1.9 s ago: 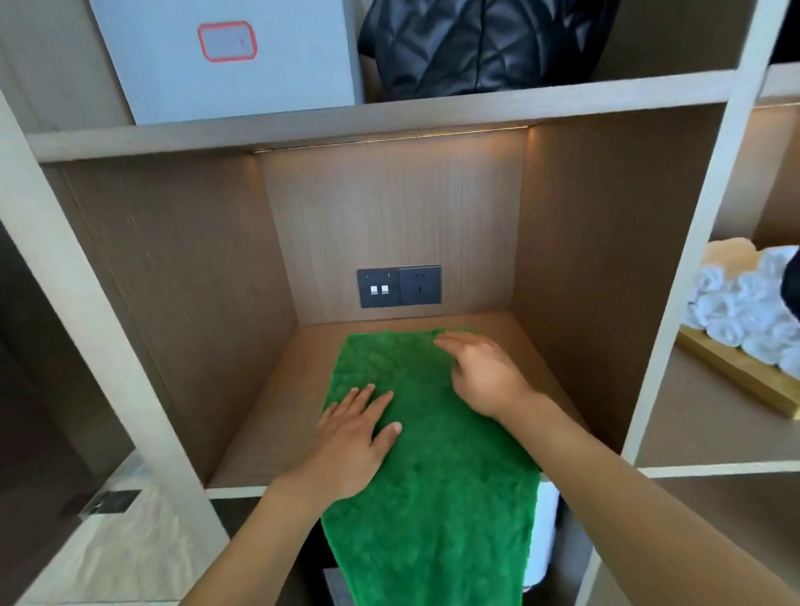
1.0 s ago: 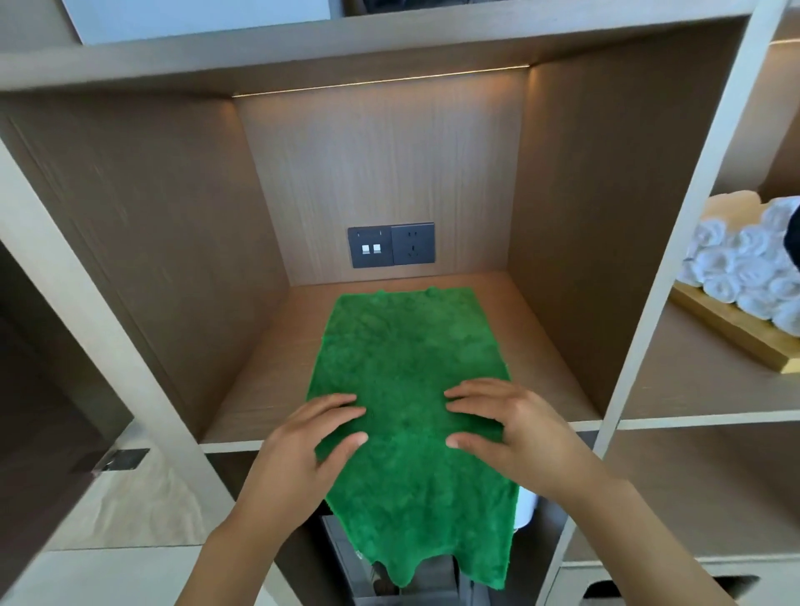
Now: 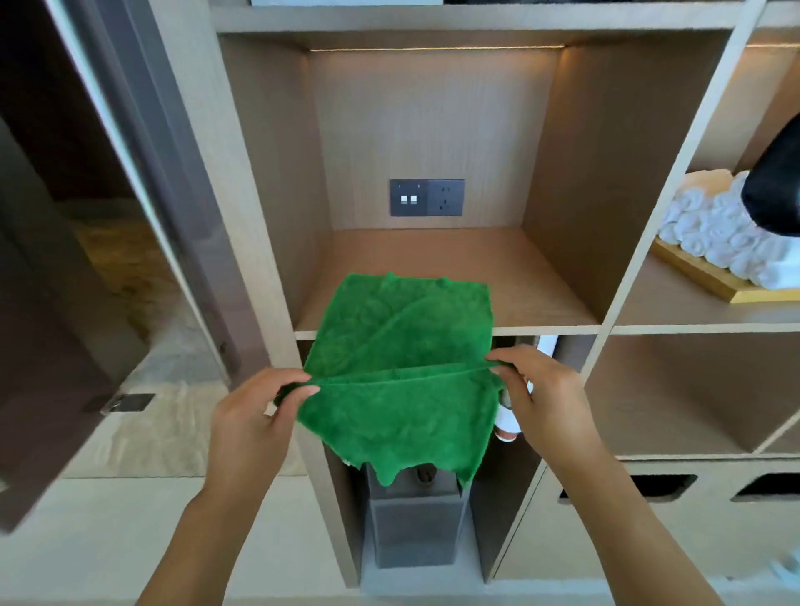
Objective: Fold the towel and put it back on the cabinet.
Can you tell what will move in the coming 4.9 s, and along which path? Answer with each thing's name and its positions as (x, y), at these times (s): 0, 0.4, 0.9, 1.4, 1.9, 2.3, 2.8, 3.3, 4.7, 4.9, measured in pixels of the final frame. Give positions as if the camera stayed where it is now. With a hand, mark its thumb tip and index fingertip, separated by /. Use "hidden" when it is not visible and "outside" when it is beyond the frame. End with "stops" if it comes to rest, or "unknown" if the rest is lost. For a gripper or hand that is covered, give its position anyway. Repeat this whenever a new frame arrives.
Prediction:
green towel: (402, 372) (362, 497) (423, 445) (452, 314) (445, 331) (443, 336) (443, 322) (439, 293) (452, 250) (450, 270)
left hand: (309, 390)/(308, 381) (242, 434)/(253, 424) (328, 335)/(337, 324) (367, 270)/(383, 261) (373, 257)/(384, 250) (378, 255)/(391, 254) (426, 278)/(409, 259) (422, 259)/(410, 242) (383, 180)/(391, 174) (383, 278)/(393, 269)
right hand: (505, 368)/(492, 357) (501, 405)/(483, 392) (544, 343)/(530, 330) (529, 262)/(514, 259) (508, 247)/(492, 244) (456, 260)/(454, 252) (451, 280)/(454, 258) (457, 258)/(458, 244) (523, 188)/(508, 180) (523, 282)/(506, 277)

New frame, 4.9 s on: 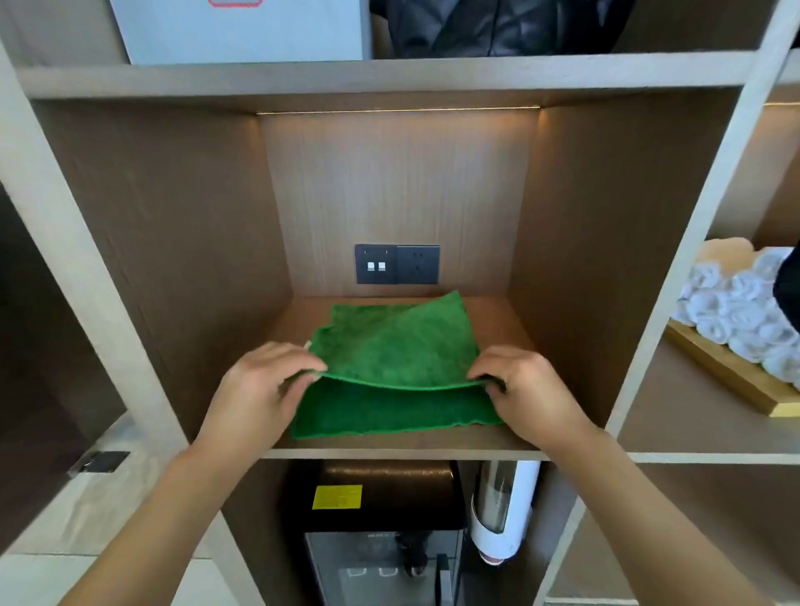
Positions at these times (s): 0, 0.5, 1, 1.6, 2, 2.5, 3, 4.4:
green towel: (398, 369) (410, 389) (410, 393) (406, 402) stops
left hand: (310, 379)/(321, 370) (291, 446)/(331, 451) (341, 311)/(342, 317) (344, 312)/(341, 320) (336, 297)/(340, 298) (344, 310)/(351, 294) (344, 317)/(347, 300) (386, 328)/(391, 313)
right hand: (494, 383)/(472, 376) (534, 442)/(499, 442) (464, 303)/(466, 306) (477, 314)/(466, 315) (465, 317)/(469, 310) (478, 310)/(469, 293) (463, 321)/(471, 302) (468, 326)/(473, 325)

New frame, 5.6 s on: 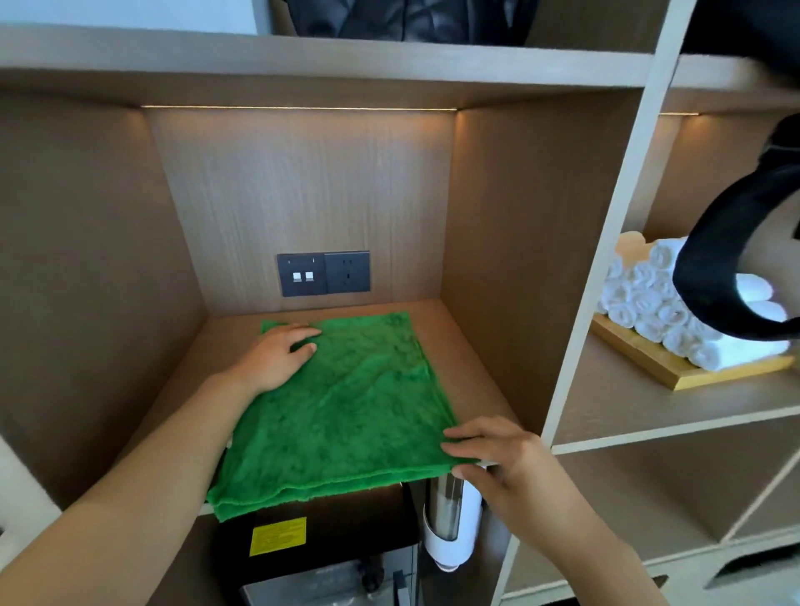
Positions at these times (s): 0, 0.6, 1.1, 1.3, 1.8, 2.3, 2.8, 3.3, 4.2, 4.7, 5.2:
green towel: (344, 412) (344, 415) (338, 416) (337, 424) (319, 475) (319, 494) (313, 534) (330, 461) (333, 396) (340, 434) (349, 453)
left hand: (313, 347)/(318, 333) (314, 342)/(314, 316) (311, 377)/(293, 347) (311, 383)/(293, 352) (293, 452)/(280, 401) (262, 498)/(261, 424) (185, 513)/(187, 494) (199, 393)/(204, 400) (322, 387)/(322, 363) (307, 378)/(310, 376) (322, 418)/(324, 392)
right hand: (456, 465)/(442, 447) (380, 393)/(389, 353) (359, 379)/(380, 341) (365, 398)/(364, 360) (364, 487)/(377, 407) (391, 484)/(382, 419) (446, 467)/(426, 457) (437, 365)/(428, 370) (347, 376)/(353, 349) (386, 382)/(380, 364) (366, 418)/(354, 386)

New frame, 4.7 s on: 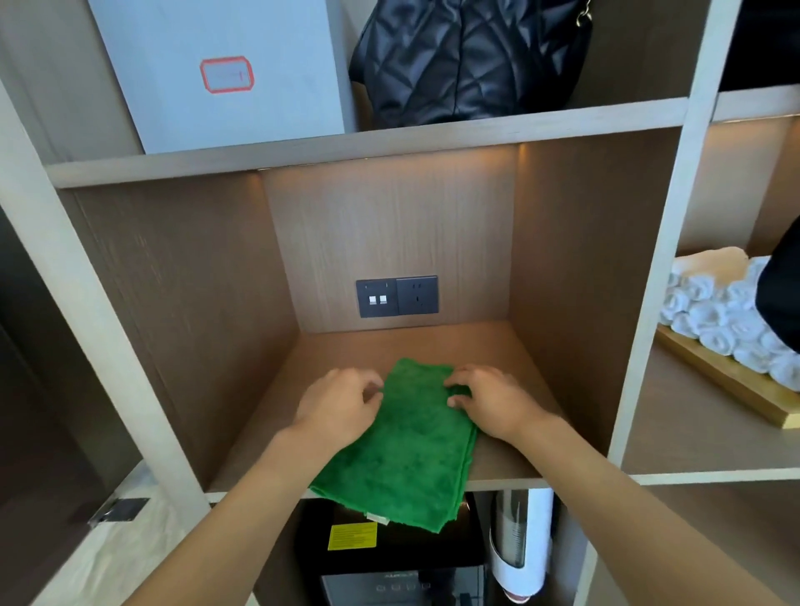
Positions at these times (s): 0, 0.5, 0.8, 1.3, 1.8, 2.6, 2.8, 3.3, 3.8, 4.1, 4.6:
green towel: (406, 444) (414, 461) (416, 473) (402, 481) (394, 512) (439, 392) (458, 376) (474, 354) (479, 336) (478, 331) (479, 329)
left hand: (378, 390)/(380, 389) (390, 426)/(393, 404) (381, 460)/(390, 433) (374, 499)/(378, 461) (342, 453)/(344, 434) (431, 414)/(437, 382) (446, 396)/(453, 365) (450, 390)/(455, 360) (452, 368)/(456, 348) stops
right hand: (449, 398)/(444, 382) (429, 430)/(419, 400) (437, 449)/(418, 419) (427, 492)/(416, 434) (451, 449)/(446, 438) (463, 390)/(459, 366) (487, 382)/(478, 357) (472, 386)/(489, 353) (484, 361)/(497, 340) (484, 361)/(495, 344) (475, 360)/(497, 335)

